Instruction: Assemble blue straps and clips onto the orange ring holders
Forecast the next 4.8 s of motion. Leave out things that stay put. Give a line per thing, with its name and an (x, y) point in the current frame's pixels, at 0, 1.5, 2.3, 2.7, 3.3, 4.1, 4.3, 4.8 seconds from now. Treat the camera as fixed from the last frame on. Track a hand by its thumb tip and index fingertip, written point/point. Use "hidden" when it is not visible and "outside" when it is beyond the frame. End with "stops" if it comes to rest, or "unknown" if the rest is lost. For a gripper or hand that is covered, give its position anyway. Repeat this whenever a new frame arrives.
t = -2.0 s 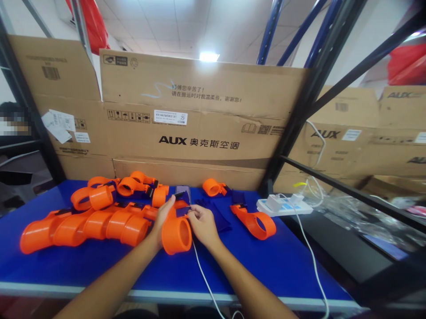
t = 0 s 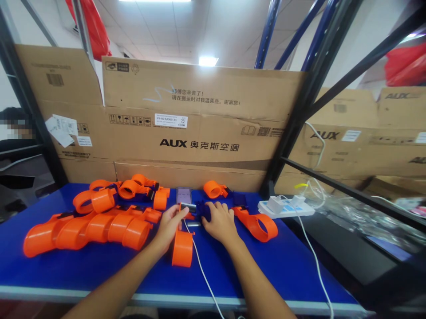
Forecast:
right hand: (204, 217)/(206, 205) (209, 215)/(214, 208) (192, 214)/(191, 201) (190, 217)/(187, 202) (193, 217)/(189, 201) (193, 217)/(187, 203) (193, 219)/(187, 203) (193, 222)/(188, 205)

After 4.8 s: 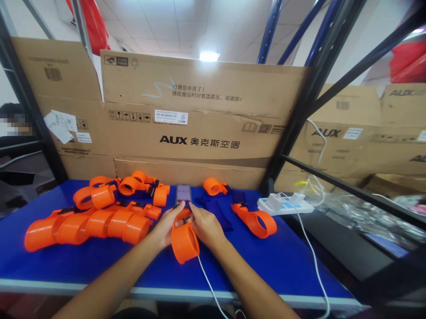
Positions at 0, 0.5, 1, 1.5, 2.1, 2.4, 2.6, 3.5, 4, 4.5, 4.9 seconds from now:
orange ring holder: (184, 239) (182, 243) (181, 246) (181, 246) (182, 246) (183, 246) (181, 244) (178, 247) (179, 247) (169, 233) (172, 237)
small metal blade: hidden hidden hidden hidden hidden hidden hidden (186, 205) (187, 204) (203, 197) (193, 220)
right hand: (193, 218)/(187, 202) (190, 214)/(187, 202) (200, 204)/(195, 200) (206, 198)/(211, 196) (209, 197)/(206, 195) (191, 211)/(187, 202) (193, 210)/(188, 203) (194, 208)/(190, 204) (192, 207)/(191, 207) (207, 200)/(205, 203) (196, 217)/(196, 218)

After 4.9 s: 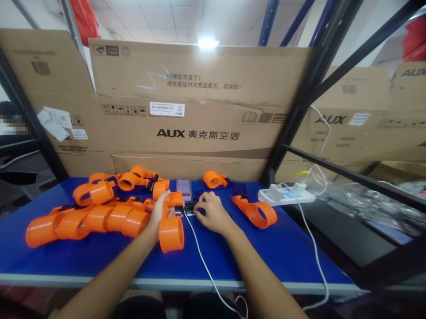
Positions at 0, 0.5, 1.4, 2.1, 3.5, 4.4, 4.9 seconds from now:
orange ring holder: (171, 230) (178, 224) (180, 213) (149, 233) (131, 226) stops
orange ring holder: (119, 218) (119, 218) (116, 219) (104, 201) (183, 222) stops
left hand: (170, 189)/(167, 209) (167, 188)/(175, 196) (146, 225)/(147, 205) (114, 205)/(111, 185) (180, 192)/(182, 195) (181, 193)/(183, 195) (178, 191)/(179, 194)
right hand: (196, 210)/(195, 210) (191, 209)/(186, 197) (184, 216)/(179, 200) (150, 237)/(151, 218) (188, 201)/(189, 200) (192, 202)/(192, 212) (190, 201)/(188, 208)

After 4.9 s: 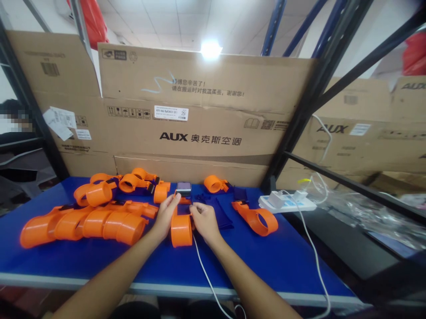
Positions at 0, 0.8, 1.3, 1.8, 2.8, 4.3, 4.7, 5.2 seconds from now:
orange ring holder: (181, 228) (177, 234) (180, 237) (182, 235) (181, 239) (180, 240) (182, 242) (179, 237)
blue fabric strap: (185, 207) (211, 208) (209, 207) hidden hidden hidden hidden hidden
right hand: (191, 205)/(189, 212) (218, 193)/(217, 191) (218, 196)/(217, 191) (190, 209)/(189, 195) (188, 212)/(186, 197) (189, 213)/(186, 198) (190, 213)/(186, 200) (206, 197)/(204, 191)

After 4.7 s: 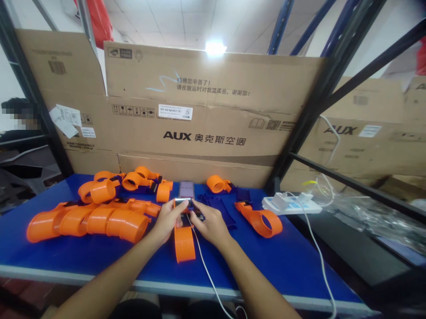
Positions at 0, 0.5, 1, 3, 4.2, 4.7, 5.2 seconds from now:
orange ring holder: (184, 241) (181, 237) (183, 238) (178, 234) (182, 242) (181, 240) (173, 234)
small metal blade: hidden hidden hidden hidden (186, 201) (187, 201) (200, 193)
left hand: (187, 201)/(186, 204) (184, 198)/(183, 203) (185, 200)/(184, 202) (171, 191)/(180, 204) (183, 199)/(186, 208) (181, 198)/(183, 207) (170, 191)/(178, 206)
right hand: (193, 213)/(189, 200) (209, 196)/(207, 191) (207, 193)/(204, 188) (198, 200)/(194, 194) (190, 202)/(189, 203) (192, 200)/(191, 201) (204, 193)/(205, 199)

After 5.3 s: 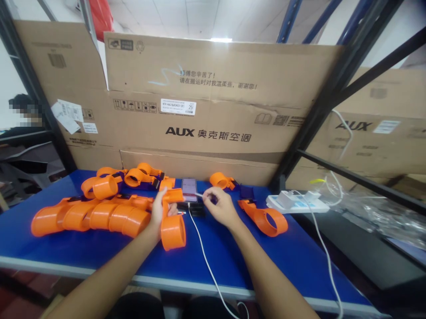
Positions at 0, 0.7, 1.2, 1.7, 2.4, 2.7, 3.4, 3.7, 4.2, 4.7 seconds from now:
orange ring holder: (173, 228) (177, 225) (190, 213) (176, 227) (162, 230) (162, 224) (162, 224) (160, 222) (153, 215) (153, 215)
orange ring holder: (105, 187) (105, 187) (105, 187) (107, 185) (109, 184) (115, 175) (202, 216) (207, 207) (199, 222) (192, 223)
left hand: (168, 186)/(181, 200) (168, 188)/(172, 201) (176, 191)/(190, 197) (146, 181)/(149, 177) (124, 187)/(120, 173) (128, 169)/(121, 168) (218, 231)/(210, 198) (182, 200)/(177, 194) (190, 187)/(196, 187) (188, 186)/(190, 187)
right hand: (203, 196)/(203, 200) (194, 208)/(190, 197) (186, 231)/(190, 199) (180, 243)/(177, 210) (164, 248)/(161, 218) (162, 241)/(162, 211) (207, 187)/(208, 179) (213, 183)/(214, 178) (202, 191)/(200, 185) (196, 199)/(199, 205)

